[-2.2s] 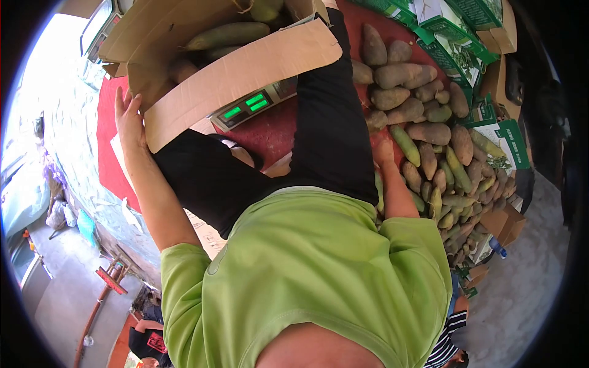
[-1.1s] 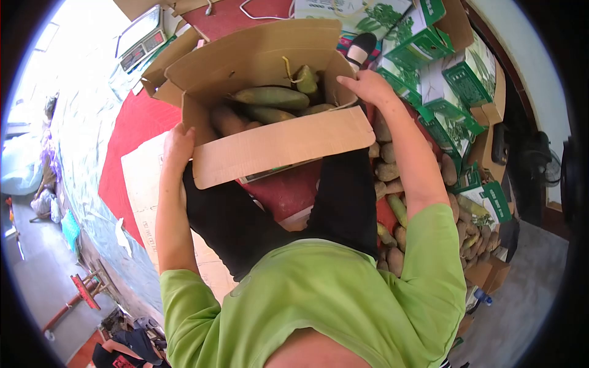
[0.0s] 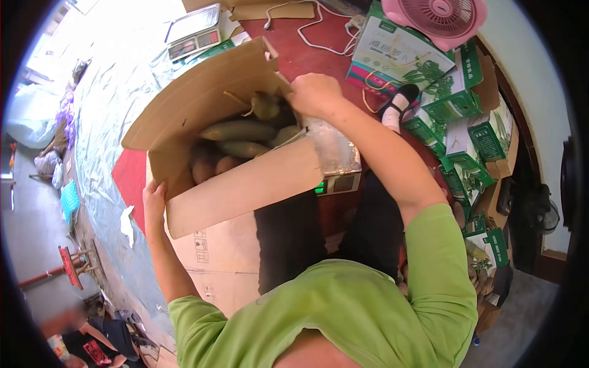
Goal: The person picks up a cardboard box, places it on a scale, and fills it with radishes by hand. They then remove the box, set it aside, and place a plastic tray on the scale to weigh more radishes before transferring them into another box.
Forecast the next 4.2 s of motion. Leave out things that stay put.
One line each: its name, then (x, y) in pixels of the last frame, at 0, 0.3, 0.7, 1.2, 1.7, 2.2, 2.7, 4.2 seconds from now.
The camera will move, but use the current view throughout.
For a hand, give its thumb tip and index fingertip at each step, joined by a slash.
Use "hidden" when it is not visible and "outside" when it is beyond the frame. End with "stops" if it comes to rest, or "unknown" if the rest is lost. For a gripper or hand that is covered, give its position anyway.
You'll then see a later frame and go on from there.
cardboard box with open flaps: (232, 143) (195, 212) (195, 229) (194, 231) (195, 234) (202, 287) (213, 293) (213, 293)
left hand: (163, 182)/(167, 174) (153, 247)/(153, 239) (166, 269)/(164, 267) (214, 262)/(209, 239) (204, 266)/(201, 266) (208, 317)/(209, 315) (209, 309)/(210, 306) (333, 176)/(336, 170)
right hand: (298, 96)/(301, 96) (230, 164)/(231, 161) (233, 156)/(238, 155) (344, 163)/(345, 165) (360, 172)/(359, 172) (350, 174)/(348, 172) (355, 168)/(353, 167) (459, 184)/(458, 183)

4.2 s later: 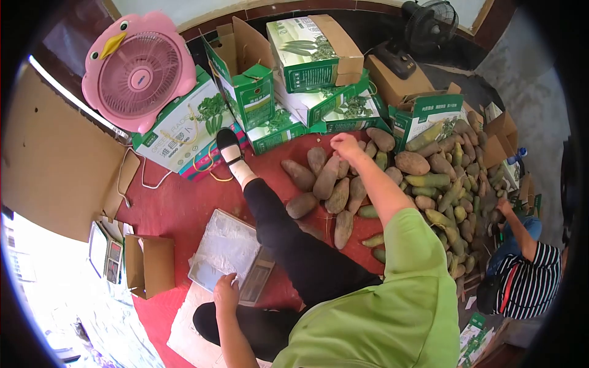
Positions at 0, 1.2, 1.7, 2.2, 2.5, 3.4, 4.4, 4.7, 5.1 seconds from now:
green and white carton with yellow handles: (313, 52) (309, 56) (336, 88) (331, 127) (280, 126) (199, 260) (209, 261) stops
left hand: (236, 282)/(234, 275) (238, 278)/(237, 273) (235, 283)/(234, 277) (232, 294)/(230, 287) (227, 299)/(225, 293) (214, 309)/(210, 305) (218, 301)/(213, 300) (218, 300)/(212, 299) (216, 298)/(206, 297)
right hand: (330, 144)/(330, 143) (347, 70)/(347, 73) (366, 98)/(359, 97) (358, 122)/(356, 115) (312, 168)/(305, 154) (227, 268)/(226, 268) (357, 247)/(356, 246) (368, 269)/(370, 268) (386, 250)/(388, 246)

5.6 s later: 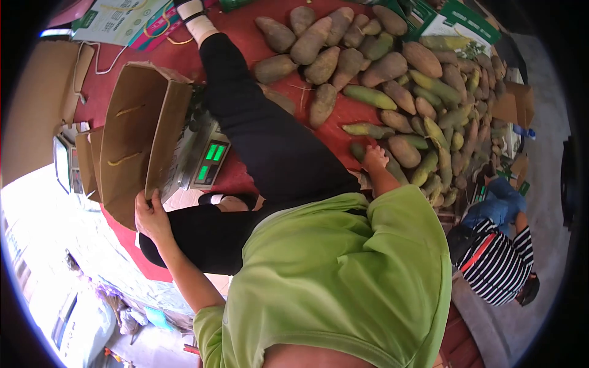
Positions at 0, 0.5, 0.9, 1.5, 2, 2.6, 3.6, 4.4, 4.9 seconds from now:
green and white carton with yellow handles: (147, 143) (143, 140) (137, 142) (132, 151) (137, 146) (146, 143) (149, 141) (143, 146) (136, 154)
dark green radish: (360, 152) (351, 156) (336, 108) (79, 127) (135, 152) hidden hidden hidden (157, 151)
plump reddish-brown radish: (404, 152) (404, 152) (404, 152) (404, 152) (404, 152) (404, 152) (410, 156) (384, 105) (190, 42)
left hand: (153, 190)/(145, 192) (152, 192)/(146, 191) (151, 193)/(145, 192) (151, 194)/(147, 194) (153, 194)/(149, 193) (154, 190)/(146, 190) (153, 190)/(143, 191) (155, 192)/(150, 192) (159, 200)/(155, 199)
right hand: (364, 166)/(370, 148) (354, 165)/(357, 150) (335, 120)/(339, 101) (102, 135)/(68, 109) (145, 148)/(137, 136) (336, 93)/(336, 80) (394, 150)/(394, 142) (385, 109)/(398, 95) (180, 60)/(182, 2)

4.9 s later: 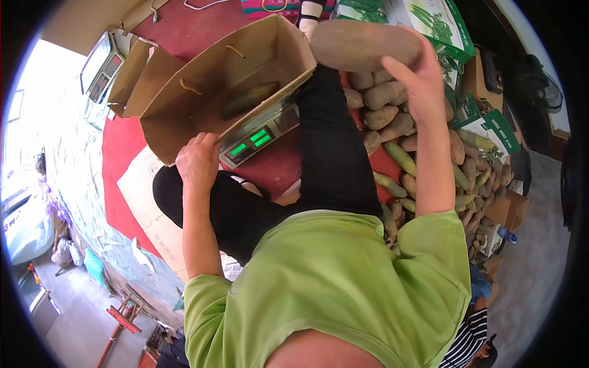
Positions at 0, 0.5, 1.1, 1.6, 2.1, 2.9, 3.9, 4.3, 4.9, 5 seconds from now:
green and white carton with yellow handles: (228, 87) (228, 85) (243, 91) (244, 89) (241, 85) (228, 86) (230, 90) (239, 88) stops
plump reddish-brown radish: (364, 46) (208, 107) (222, 113) stops
slender green radish: (389, 185) (389, 185) (389, 185) (398, 186) (396, 187) (396, 148) hidden hidden hidden hidden
right hand: (383, 59)/(400, 29) (212, 113)/(211, 89) (395, 114)/(397, 108) (377, 175)/(379, 169) (374, 181)/(370, 177) (413, 151)/(419, 144) (246, 75)/(238, 68) (381, 98)/(383, 91) (375, 153)/(384, 148) (373, 148)/(384, 142)

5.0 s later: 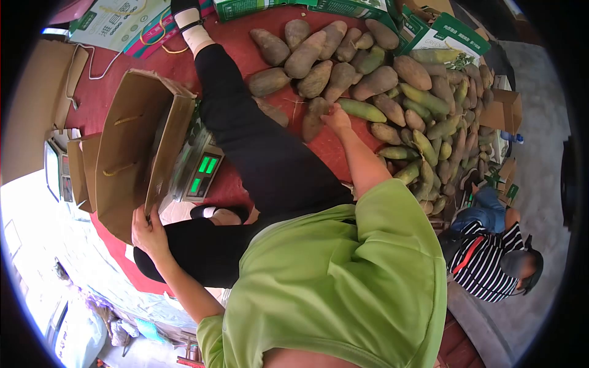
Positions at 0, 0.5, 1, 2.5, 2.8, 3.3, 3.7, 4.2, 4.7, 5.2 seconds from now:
green and white carton with yellow handles: (147, 152) (143, 151) (131, 158) (135, 165) (138, 159) (143, 150) (139, 152) (136, 159) (130, 167) (127, 171)
tapered brown radish: (315, 120) (312, 120) (310, 109) (153, 146) stops
long reddish-brown radish: (340, 81) (340, 81) (340, 81) (340, 81) (340, 81) (338, 82) (336, 85) (338, 96) (342, 101) (218, 35)
right hand: (321, 116)/(331, 104) (305, 112)/(325, 95) (304, 122)/(314, 96) (202, 81)/(194, 67) (331, 92)/(333, 82) (347, 81)/(348, 64) (336, 84)/(343, 61) (336, 102)/(345, 82) (334, 112)/(344, 88) (198, 74)/outside

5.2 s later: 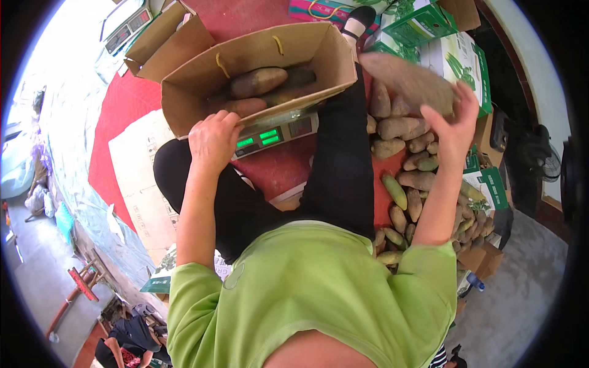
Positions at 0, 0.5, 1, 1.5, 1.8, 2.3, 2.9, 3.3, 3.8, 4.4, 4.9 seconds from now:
green and white carton with yellow handles: (260, 78) (269, 87) (277, 89) (276, 88) (274, 92) (272, 89) (263, 83) (251, 79) (250, 79) (255, 81) (267, 91)
long reddish-brown radish: (410, 83) (297, 89) stops
large pale green radish: (377, 240) (377, 240) (377, 240) (377, 240) (374, 238) (375, 229) (411, 124) (299, 59) (282, 68) (275, 63) (289, 82)
right hand: (424, 107)/(456, 82) (368, 79)/(377, 60) (392, 197)/(394, 191) (367, 245)/(376, 241) (363, 252)/(375, 243) (369, 245)/(382, 234) (415, 153)/(428, 128) (330, 62)/(314, 43) (304, 64)/(295, 56) (297, 70)/(285, 47) (391, 128)/(393, 117)

